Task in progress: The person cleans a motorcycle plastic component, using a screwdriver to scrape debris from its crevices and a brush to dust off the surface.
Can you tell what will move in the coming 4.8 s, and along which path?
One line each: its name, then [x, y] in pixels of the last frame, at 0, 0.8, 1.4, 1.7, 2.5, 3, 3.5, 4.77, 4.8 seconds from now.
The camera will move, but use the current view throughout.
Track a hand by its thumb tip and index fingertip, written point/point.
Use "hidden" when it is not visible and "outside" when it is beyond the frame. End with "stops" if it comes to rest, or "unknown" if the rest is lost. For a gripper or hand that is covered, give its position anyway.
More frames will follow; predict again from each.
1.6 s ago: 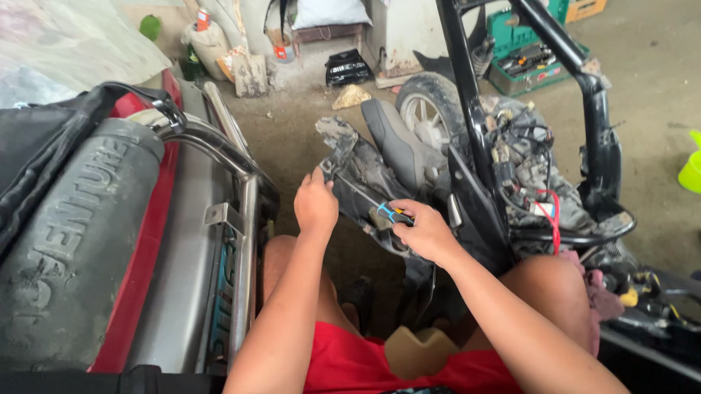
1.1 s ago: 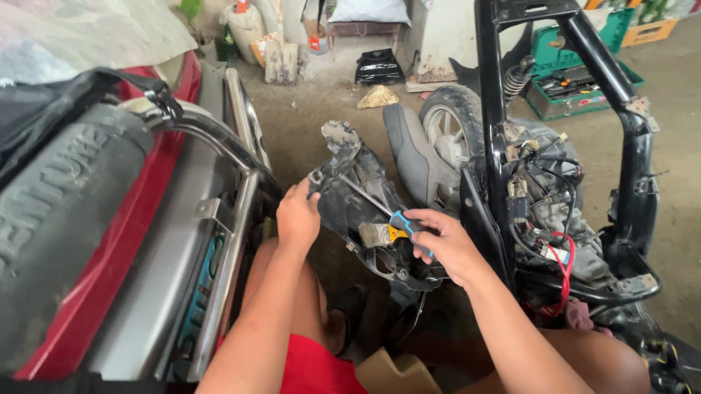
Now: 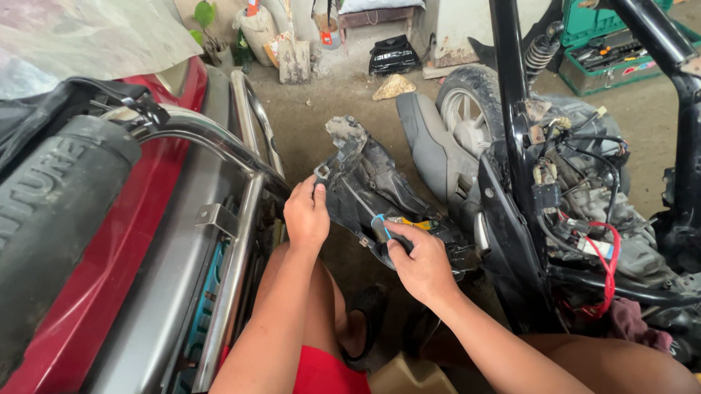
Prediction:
dusty black plastic motorcycle panel: [381, 195] [381, 197] [375, 197] [374, 199] [376, 199] [379, 194] [371, 201] [366, 209] [366, 209]
blue and black screwdriver: [377, 220] [378, 224] [377, 225] [374, 230] [381, 232] [379, 223] [404, 212] [449, 208] [450, 208]
left hand: [319, 185]/[315, 175] [319, 186]/[313, 176] [319, 187]/[312, 178] [319, 188]/[313, 178] [320, 188]/[313, 177] [323, 188]/[317, 177] [315, 191]/[309, 180] [285, 193]/[284, 187] [286, 194]/[285, 187]
right hand: [390, 240]/[388, 221] [393, 242]/[389, 226] [398, 248]/[390, 231] [394, 253]/[388, 234] [402, 256]/[395, 235] [395, 247]/[391, 228] [420, 234]/[416, 213] [448, 238]/[458, 225] [449, 239]/[458, 226]

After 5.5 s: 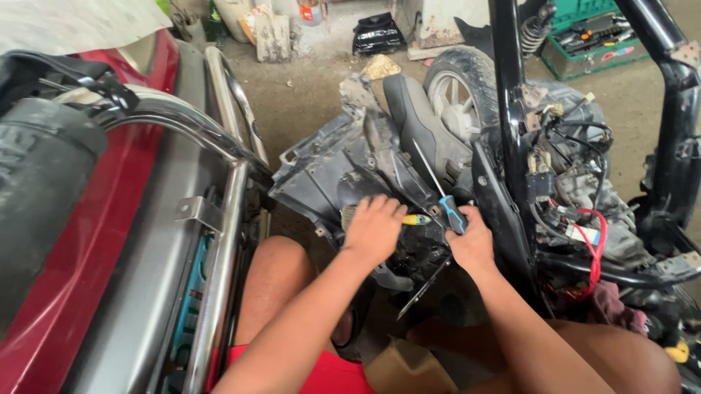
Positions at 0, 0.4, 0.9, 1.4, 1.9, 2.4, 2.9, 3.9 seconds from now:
dusty black plastic motorcycle panel: [361, 184] [375, 198] [380, 192] [394, 192] [392, 194] [396, 194] [395, 191] [383, 192]
blue and black screwdriver: [445, 198] [447, 199] [453, 197] [464, 200] [454, 202] [503, 170] [509, 196] [493, 208]
yellow-handled paintbrush: [392, 219] [382, 172] [305, 166] [319, 165] [345, 122] [355, 128] [352, 127] [339, 130]
left hand: [397, 225]/[404, 206] [381, 186]/[369, 183] [305, 154]/[308, 162] [326, 151]/[316, 151] [356, 121]/[341, 111] [366, 132]/[355, 126] [362, 137]/[346, 130] [348, 139]/[333, 140]
right hand: [448, 230]/[460, 212] [451, 232]/[463, 215] [458, 230]/[471, 209] [467, 231]/[483, 212] [456, 237]/[473, 215] [521, 201]/[537, 180] [531, 204]/[545, 191] [516, 209]/[524, 218]

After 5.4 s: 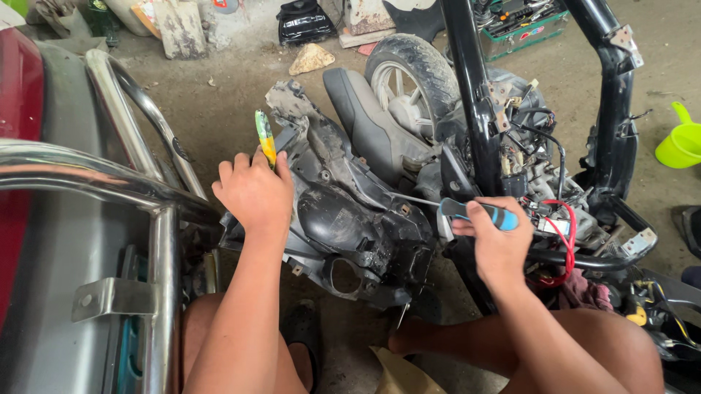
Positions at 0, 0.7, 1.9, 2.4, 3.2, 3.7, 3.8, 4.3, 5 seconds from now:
dusty black plastic motorcycle panel: [334, 208] [334, 209] [340, 206] [336, 207] [337, 210] [342, 210] [347, 208] stops
blue and black screwdriver: [450, 208] [450, 213] [438, 201] [431, 201] [436, 205] [429, 224] [427, 216] [436, 206] [428, 208]
yellow-handled paintbrush: [269, 153] [273, 152] [275, 151] [268, 153] [271, 152] [276, 154] [283, 153] [299, 151] [297, 151]
left hand: [282, 156]/[264, 160] [285, 156]/[266, 155] [288, 156]/[270, 160] [280, 157]/[261, 165] [284, 155]/[264, 160] [289, 155]/[269, 159] [295, 155]/[276, 156] [311, 156]/[291, 159] [309, 154]/[290, 162]
right hand: [473, 204]/[476, 202] [468, 210]/[473, 209] [451, 215]/[462, 200] [443, 214]/[452, 198] [448, 219]/[458, 203] [440, 235]/[446, 220] [440, 231]/[445, 214] [453, 222]/[462, 205] [445, 225]/[454, 208]

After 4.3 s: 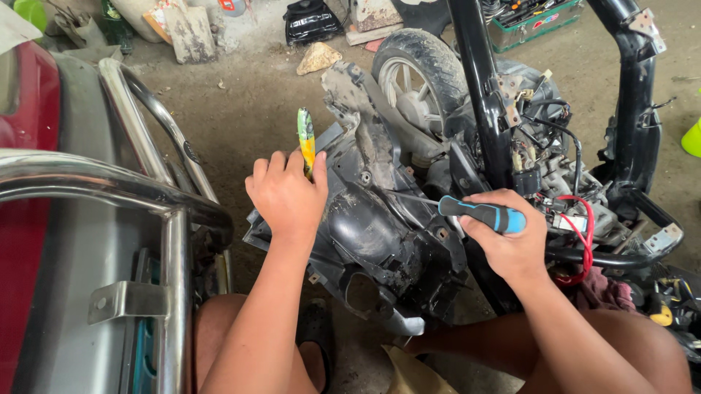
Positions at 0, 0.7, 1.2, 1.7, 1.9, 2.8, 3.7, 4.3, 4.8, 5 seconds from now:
blue and black screwdriver: [449, 206] [441, 208] [451, 214] [451, 216] [430, 207] [433, 204] [440, 206] [432, 195] [430, 207] [429, 206]
right hand: [467, 221]/[476, 204] [459, 224]/[468, 207] [467, 226]/[474, 208] [462, 228]/[469, 210] [443, 228]/[450, 209] [454, 215]/[460, 201] [460, 212]/[467, 202] [441, 215]/[449, 197] [439, 225]/[452, 210] [439, 225]/[453, 210]

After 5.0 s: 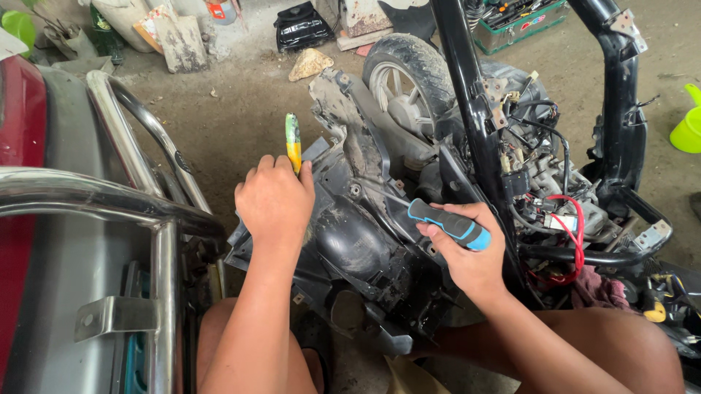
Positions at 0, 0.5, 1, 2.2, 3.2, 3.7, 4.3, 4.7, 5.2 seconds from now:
blue and black screwdriver: [421, 210] [418, 205] [426, 203] [390, 209] [394, 212] [397, 197] [417, 208] [425, 204] [430, 214]
yellow-handled paintbrush: [295, 156] [296, 155] [300, 158] [305, 157] [299, 162] [304, 164] [309, 164] [311, 165] [300, 171]
left hand: [307, 166]/[287, 175] [308, 167]/[287, 177] [311, 168]/[291, 178] [314, 169]/[297, 179] [309, 171]/[290, 181] [314, 173]/[295, 181] [319, 172]/[299, 183] [322, 173]/[302, 183] [312, 177]/[291, 189]
right hand: [431, 229]/[444, 214] [433, 225]/[445, 212] [436, 217]/[449, 205] [394, 238]/[401, 214] [399, 239]/[408, 212] [399, 220]/[408, 195] [416, 228]/[431, 204] [429, 222]/[442, 201] [432, 229]/[447, 206]

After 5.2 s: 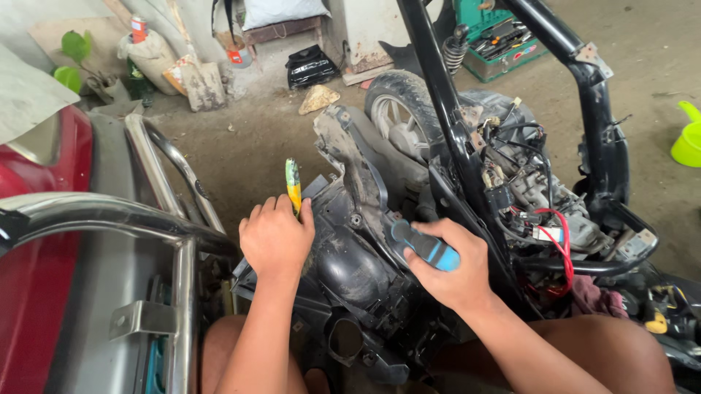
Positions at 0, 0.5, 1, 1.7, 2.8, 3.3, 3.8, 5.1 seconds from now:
dusty black plastic motorcycle panel: [348, 252] [350, 250] [345, 252] [348, 276] [356, 278] stops
blue and black screwdriver: [405, 233] [401, 217] [409, 218] [412, 216] [418, 223] [414, 225] [411, 236] [409, 233]
yellow-handled paintbrush: [296, 198] [295, 195] [291, 193] [279, 218] [289, 219] [287, 222] [281, 222] [281, 226]
left hand: [306, 203]/[288, 214] [305, 200]/[287, 212] [302, 200]/[283, 211] [293, 223]/[271, 234] [304, 225]/[282, 236] [301, 226]/[279, 238] [296, 226]/[275, 238] [296, 231]/[275, 243]
right hand: [408, 246]/[419, 225] [404, 235]/[414, 215] [418, 227]/[429, 218] [431, 223]/[435, 205] [434, 230]/[438, 220] [424, 236]/[433, 223] [421, 245]/[430, 231] [419, 243]/[428, 229]

